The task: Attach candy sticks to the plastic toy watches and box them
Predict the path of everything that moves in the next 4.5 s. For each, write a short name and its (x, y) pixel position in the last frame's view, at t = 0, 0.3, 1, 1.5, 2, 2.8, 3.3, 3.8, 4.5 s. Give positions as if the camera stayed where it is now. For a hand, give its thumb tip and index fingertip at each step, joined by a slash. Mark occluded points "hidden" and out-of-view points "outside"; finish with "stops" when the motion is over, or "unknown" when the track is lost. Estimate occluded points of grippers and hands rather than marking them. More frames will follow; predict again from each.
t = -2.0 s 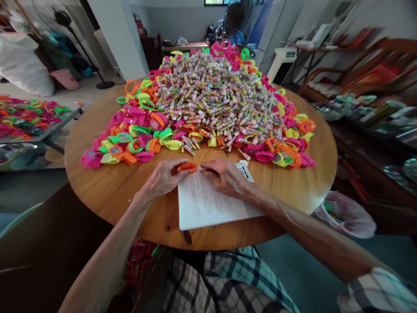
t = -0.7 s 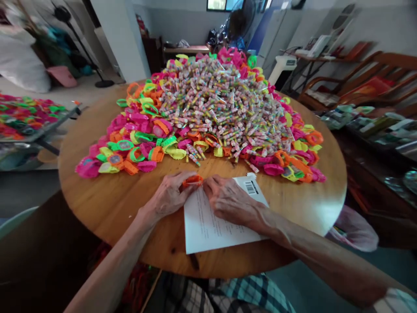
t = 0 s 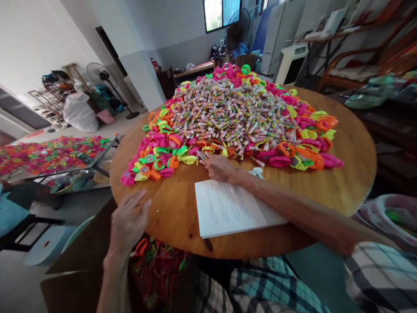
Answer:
yellow toy watch: (188, 159) (191, 159) (198, 179) (206, 178) (207, 178) (210, 183) (117, 225) hidden hidden
wrapped candy stick: (203, 162) (216, 179) (220, 182) (213, 180) (210, 181) (164, 202) (134, 215) hidden hidden
pink toy watch: (167, 172) (167, 172) (167, 172) (167, 172) (167, 172) (167, 172) (167, 172) (171, 169) (200, 177)
left hand: (149, 200)/(148, 192) (188, 163)/(192, 156) (203, 180)/(203, 178) (206, 183)/(209, 185) (206, 183)/(209, 184) (204, 186)/(207, 191) (126, 214)/(126, 211) (169, 173)/(170, 174) (204, 179)/(203, 178)
right hand: (212, 169)/(208, 169) (223, 182)/(220, 183) (222, 183)/(220, 183) (217, 182)/(214, 184) (216, 185)/(212, 185) (220, 190)/(214, 192) (221, 188)/(224, 192) (238, 175)/(239, 180) (217, 161)/(217, 165)

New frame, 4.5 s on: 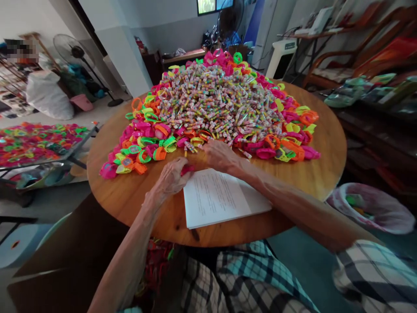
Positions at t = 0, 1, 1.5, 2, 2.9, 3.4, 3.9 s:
pink toy watch: (188, 169) (194, 172) (194, 172) (197, 173) hidden hidden hidden
wrapped candy stick: (201, 147) (201, 173) (199, 173) hidden hidden hidden hidden
left hand: (192, 171)/(191, 170) (192, 176)/(197, 176) (192, 176)/(197, 176) (193, 176)/(197, 177) (157, 163)/(155, 162) (160, 161)/(160, 154) unknown
right hand: (206, 152)/(205, 157) (207, 177)/(203, 177) (207, 181)/(207, 181) (206, 181)/(205, 183) (191, 159)/(189, 160) unknown

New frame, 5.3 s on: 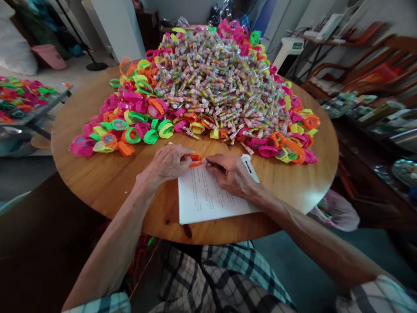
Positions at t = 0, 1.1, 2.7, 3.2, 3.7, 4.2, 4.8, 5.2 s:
green toy watch: (151, 136) (151, 136) (152, 127) (181, 146) (190, 153) (191, 158) (193, 160) (194, 160)
wrapped candy stick: (178, 144) (178, 144) (192, 156) (212, 161) (211, 162) (205, 162) (201, 162) (202, 162)
left hand: (186, 158)/(194, 158) (188, 158)/(194, 158) (151, 136)/(151, 138) (184, 147)/(183, 138) (191, 144)/(188, 147) (192, 152)/(185, 161) (193, 153)/(182, 166) (195, 153)/(190, 161)
right hand: (210, 166)/(204, 164) (209, 175)/(206, 174) (200, 161)/(196, 164) (212, 165)/(209, 165) (213, 166)/(209, 166) (209, 165)/(209, 170) (205, 168)/(200, 166) (207, 171)/(204, 171)

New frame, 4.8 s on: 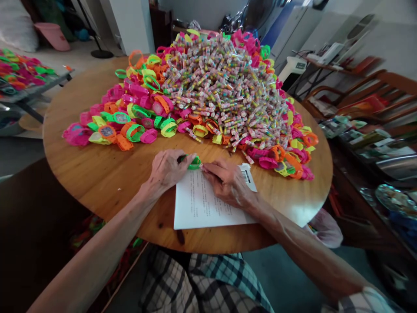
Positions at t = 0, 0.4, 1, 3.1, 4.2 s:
orange toy watch: (124, 143) (124, 143) (124, 143) (145, 162) (189, 162)
wrapped candy stick: (194, 136) (194, 136) (194, 136) (195, 146) (203, 166)
left hand: (194, 156)/(182, 167) (196, 156)/(190, 164) (195, 157)/(186, 170) (141, 164)/(134, 174) (189, 167)/(194, 165)
right hand: (206, 172)/(200, 170) (207, 176)/(203, 176) (208, 181)/(204, 183) (194, 149)/(197, 151) (209, 173)/(209, 175)

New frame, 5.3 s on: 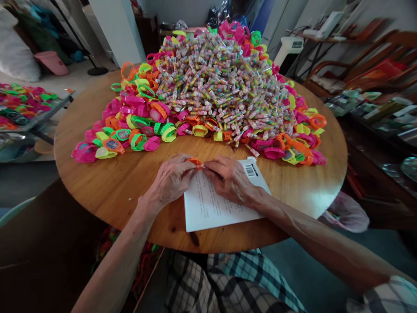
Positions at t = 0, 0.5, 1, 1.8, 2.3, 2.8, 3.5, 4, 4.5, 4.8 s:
pink toy watch: (84, 152) (84, 152) (84, 152) (84, 152) (84, 152) (117, 152) (160, 153) (169, 159) (172, 163) (173, 154)
wrapped candy stick: (253, 150) (253, 150) (253, 150) (253, 150) (253, 150) (253, 150) (253, 150) (249, 149) (247, 148) (234, 166)
left hand: (196, 168)/(199, 171) (197, 168)/(201, 170) (195, 167)/(200, 170) (63, 209)/(52, 195) (117, 158)/(120, 144) unknown
right hand: (206, 170)/(203, 172) (206, 172)/(203, 174) (209, 179)/(208, 182) (206, 175)/(208, 176) (207, 176)/(206, 173) (207, 177)/(206, 173) (208, 176)/(209, 178) (256, 155)/(253, 160) (256, 155)/(254, 159) (243, 172)/(237, 170)

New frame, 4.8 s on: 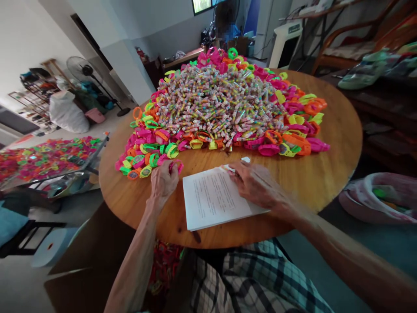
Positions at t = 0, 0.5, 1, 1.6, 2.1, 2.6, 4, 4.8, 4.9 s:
pink toy watch: (178, 167) (195, 168) (196, 170) (197, 171) (197, 171) (195, 172) hidden hidden hidden
wrapped candy stick: (229, 169) (223, 176) (213, 171) (207, 170) (207, 172) (209, 175) hidden hidden hidden
yellow toy watch: (212, 144) (212, 144) (212, 144) (212, 144) (212, 144) (212, 144) (207, 153) (182, 171) (183, 169)
left hand: (175, 164)/(176, 167) (196, 170)/(196, 167) (194, 177)/(199, 174) (196, 177)/(199, 173) (195, 177)/(200, 173) (194, 176)/(202, 170) (176, 187)/(176, 181) (179, 164)/(180, 167) (179, 164)/(180, 166)
right hand: (233, 173)/(230, 171) (234, 194)/(227, 191) (220, 180)/(218, 182) (206, 173)/(209, 178) (208, 177)/(208, 177) (209, 181)/(212, 184) (210, 155)/(208, 158) (207, 163)/(210, 166) (207, 161)/(209, 165)

